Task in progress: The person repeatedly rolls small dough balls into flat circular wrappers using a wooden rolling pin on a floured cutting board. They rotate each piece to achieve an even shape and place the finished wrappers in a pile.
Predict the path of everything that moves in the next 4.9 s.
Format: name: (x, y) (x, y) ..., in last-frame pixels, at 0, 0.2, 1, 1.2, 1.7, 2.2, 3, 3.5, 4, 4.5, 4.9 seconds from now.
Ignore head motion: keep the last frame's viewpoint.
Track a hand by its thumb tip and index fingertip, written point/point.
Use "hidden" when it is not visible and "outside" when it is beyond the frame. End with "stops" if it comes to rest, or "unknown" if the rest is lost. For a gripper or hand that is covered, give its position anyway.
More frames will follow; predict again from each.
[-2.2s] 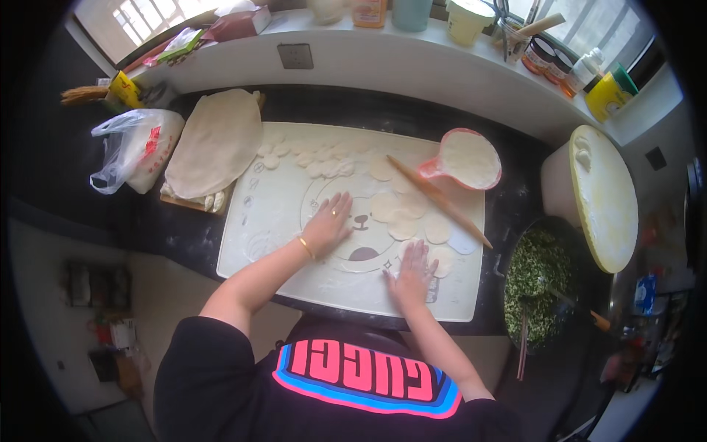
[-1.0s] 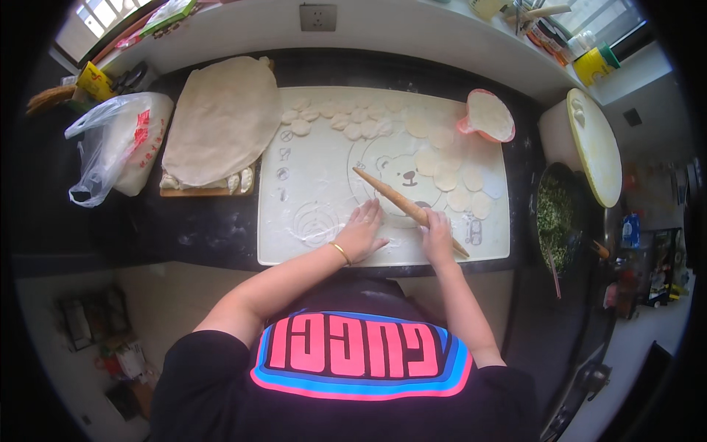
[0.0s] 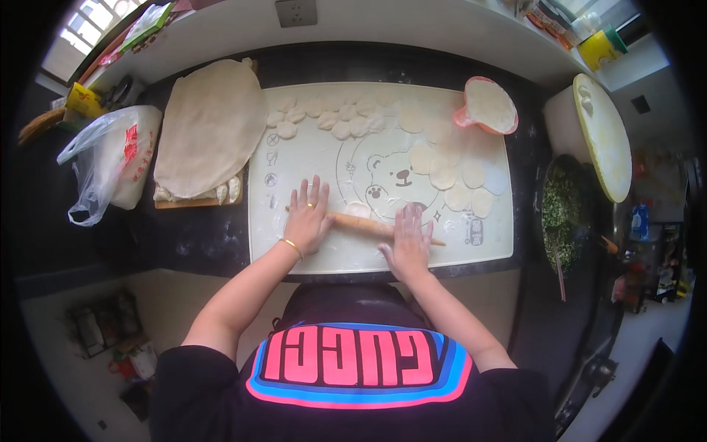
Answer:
wooden rolling pin: (366, 225) (366, 202) (372, 233) (376, 217) (369, 228) (373, 236) (383, 241) (381, 239) (379, 240) (369, 227) (365, 222)
small round dough piece: (358, 211) (358, 211) (358, 211) (358, 211) (358, 211) (358, 211) (364, 221) (402, 149) stops
small round dough piece: hidden hidden hidden hidden hidden hidden hidden (355, 115) (350, 189) (351, 224) (351, 224)
left hand: (330, 210)/(324, 178) (330, 185)/(320, 156) (331, 217)/(323, 188) (334, 205)/(323, 175) (330, 237)/(315, 205) (324, 253)/(304, 226) (355, 226)/(351, 220) (368, 130)/(363, 112) (344, 222)/(362, 194) (326, 233)/(318, 200) (317, 222)/(300, 194)
right hand: (380, 239)/(403, 205) (381, 206)/(403, 176) (392, 240)/(403, 216) (393, 217)/(414, 186) (387, 227)/(398, 193) (388, 245)/(386, 219) (406, 241)/(402, 229) (404, 244)/(405, 229) (406, 244)/(406, 227) (393, 234)/(394, 213) (377, 229)/(388, 193)

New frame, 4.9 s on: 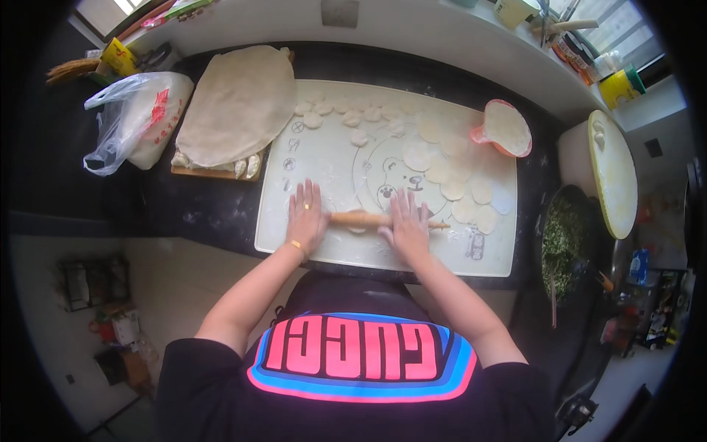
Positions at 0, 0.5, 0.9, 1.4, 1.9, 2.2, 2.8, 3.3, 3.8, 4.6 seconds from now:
wooden rolling pin: (371, 220) (371, 228) (370, 242) (368, 230) (369, 216) (366, 244) (377, 250) (375, 236) (379, 248) (377, 241)
small round dough piece: (357, 222) (353, 209) (354, 230) (354, 230) (354, 230) (354, 230) (355, 228) (360, 220) (374, 224) (408, 178)
small round dough piece: (359, 137) (359, 137) (359, 137) (359, 137) (359, 137) (359, 137) (359, 137) (359, 137) (359, 137) (355, 220)
left hand: (325, 213)/(313, 184) (354, 211)/(354, 189) (333, 226)/(331, 201) (325, 222)/(320, 191) (326, 195)/(317, 166) (322, 237)/(319, 207) (348, 228)/(341, 206) (349, 217)/(350, 189) (377, 207)/(380, 203) (354, 216)/(345, 209)
right hand: (382, 229)/(397, 196) (395, 240)/(393, 224) (391, 253)/(395, 233) (384, 237)/(400, 207) (382, 213)/(403, 187) (383, 267)/(389, 237) (403, 262)/(401, 247) (395, 243)/(398, 231) (400, 254)/(400, 243) (397, 254)/(399, 237)

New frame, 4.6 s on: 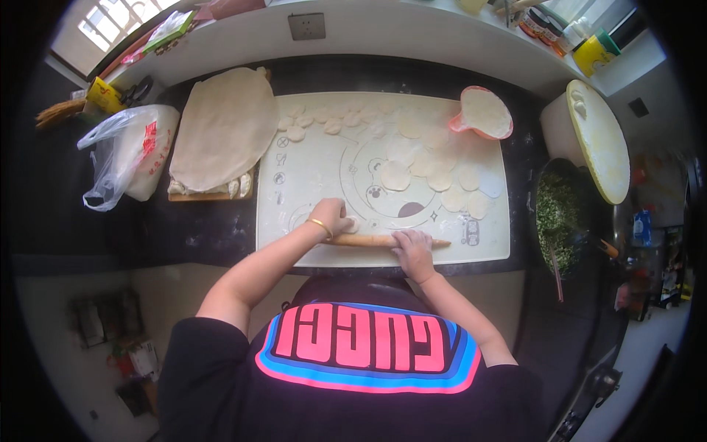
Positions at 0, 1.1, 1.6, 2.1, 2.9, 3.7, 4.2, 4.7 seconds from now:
wooden rolling pin: (373, 241) (356, 218) (369, 235) (371, 254) (363, 242) (367, 241) (379, 256) (375, 243)
small round dough piece: (349, 223) (345, 221) (344, 218) (341, 234) (350, 238) (350, 238) (352, 241) (343, 214)
left hand: (347, 220)/(339, 215) (318, 219)/(299, 194) (345, 219)/(345, 214) (339, 237)/(337, 224) (323, 219)/(317, 190) (328, 238)/(319, 210) (349, 242)/(345, 218) (340, 209)/(336, 206)
right hand: (395, 251)/(394, 235) (366, 220)/(377, 185) (384, 236)/(383, 223) (392, 261)/(391, 244) (377, 250)/(389, 214) (386, 239)/(392, 214) (400, 250)/(396, 246) (405, 246)/(403, 233)

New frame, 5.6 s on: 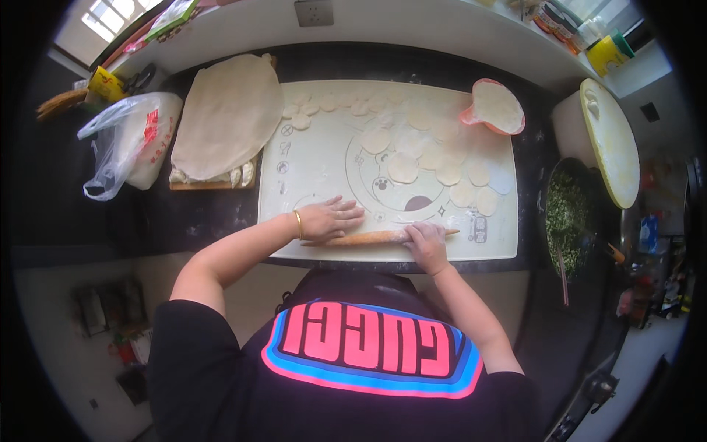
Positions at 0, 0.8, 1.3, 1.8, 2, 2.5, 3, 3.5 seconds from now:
wooden rolling pin: (380, 238) (365, 207) (366, 220) (387, 236) (393, 232) (404, 213) (367, 227) (365, 219)
small round dough piece: (346, 214) (355, 219) (355, 208) (339, 170) (331, 179) (355, 219) (384, 181) (384, 181)
left hand: (340, 231)/(359, 211) (322, 200)/(312, 172) (355, 212)/(354, 189) (334, 184)/(337, 176) (325, 200)/(332, 186) (339, 244)/(347, 214) (326, 243)/(314, 216) (327, 205)/(312, 177)
right hand: (407, 244)/(407, 229) (376, 211)/(389, 175) (386, 229)/(389, 214) (409, 246)/(411, 232) (416, 242)/(419, 227) (427, 231)/(432, 213) (388, 229)/(388, 212) (375, 218)/(388, 185)

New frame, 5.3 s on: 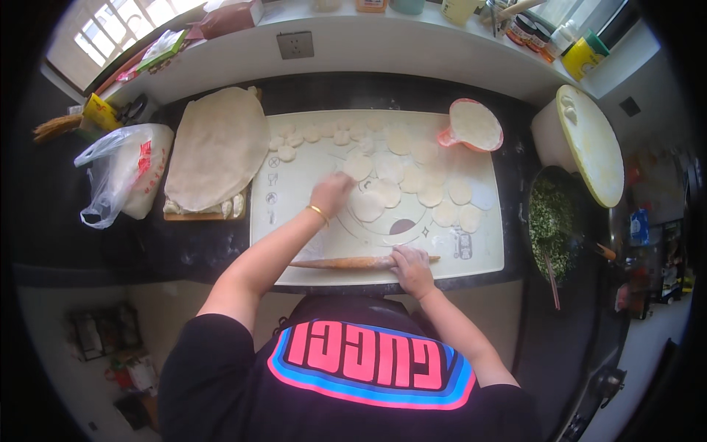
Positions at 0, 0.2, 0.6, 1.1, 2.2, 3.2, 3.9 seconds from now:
wooden rolling pin: (365, 263) (364, 266) (363, 263) (343, 251) (348, 250) (335, 242) (339, 272)
small round dough piece: (341, 137) (339, 135) (312, 197) (336, 238) (337, 233) (319, 250) (319, 250)
left hand: (351, 186)/(348, 181) (346, 148)/(344, 128) (323, 219)/(321, 191) (305, 257)/(292, 230) (340, 234)/(336, 230) (301, 224)/(294, 198) (303, 254)/(299, 234)
right hand: (393, 271)/(393, 254) (392, 273)/(392, 257) (393, 270)/(393, 252) (370, 258)/(368, 239) (377, 253)/(375, 241) (351, 243)/(362, 217) (362, 288)/(365, 274)

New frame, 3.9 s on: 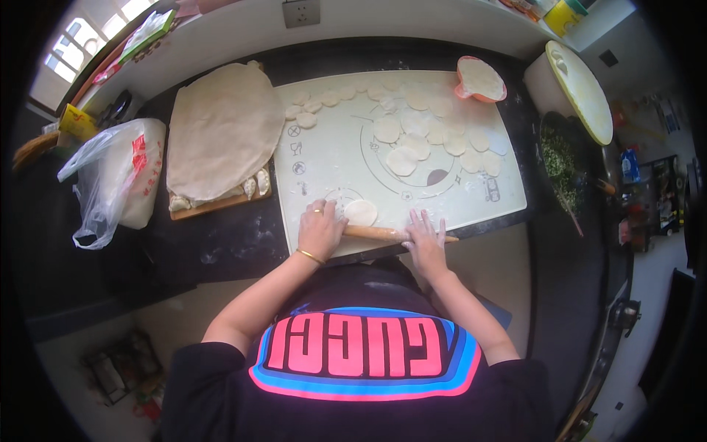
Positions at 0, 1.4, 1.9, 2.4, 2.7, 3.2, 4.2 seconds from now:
wooden rolling pin: (381, 233) (408, 214) (409, 219) (409, 218) (410, 218) (369, 194) (382, 214)
small round dough piece: (360, 213) (361, 208) (367, 138) stops
small round dough piece: (306, 119) (306, 119) (306, 114) (299, 126) (344, 175) (356, 200) (360, 190)
left hand: (341, 221)/(333, 202) (352, 203)/(347, 200) (318, 121)/(308, 107) (311, 142)/(299, 121) (354, 197)/(344, 173) (327, 194)/(308, 170) (363, 189)/(356, 178)
right hand: (405, 246)/(406, 231) (431, 215)/(432, 205) (431, 225)/(431, 207) (433, 223)/(432, 205) (434, 222)/(433, 205) (381, 188)/(379, 164) (408, 207)/(402, 197)

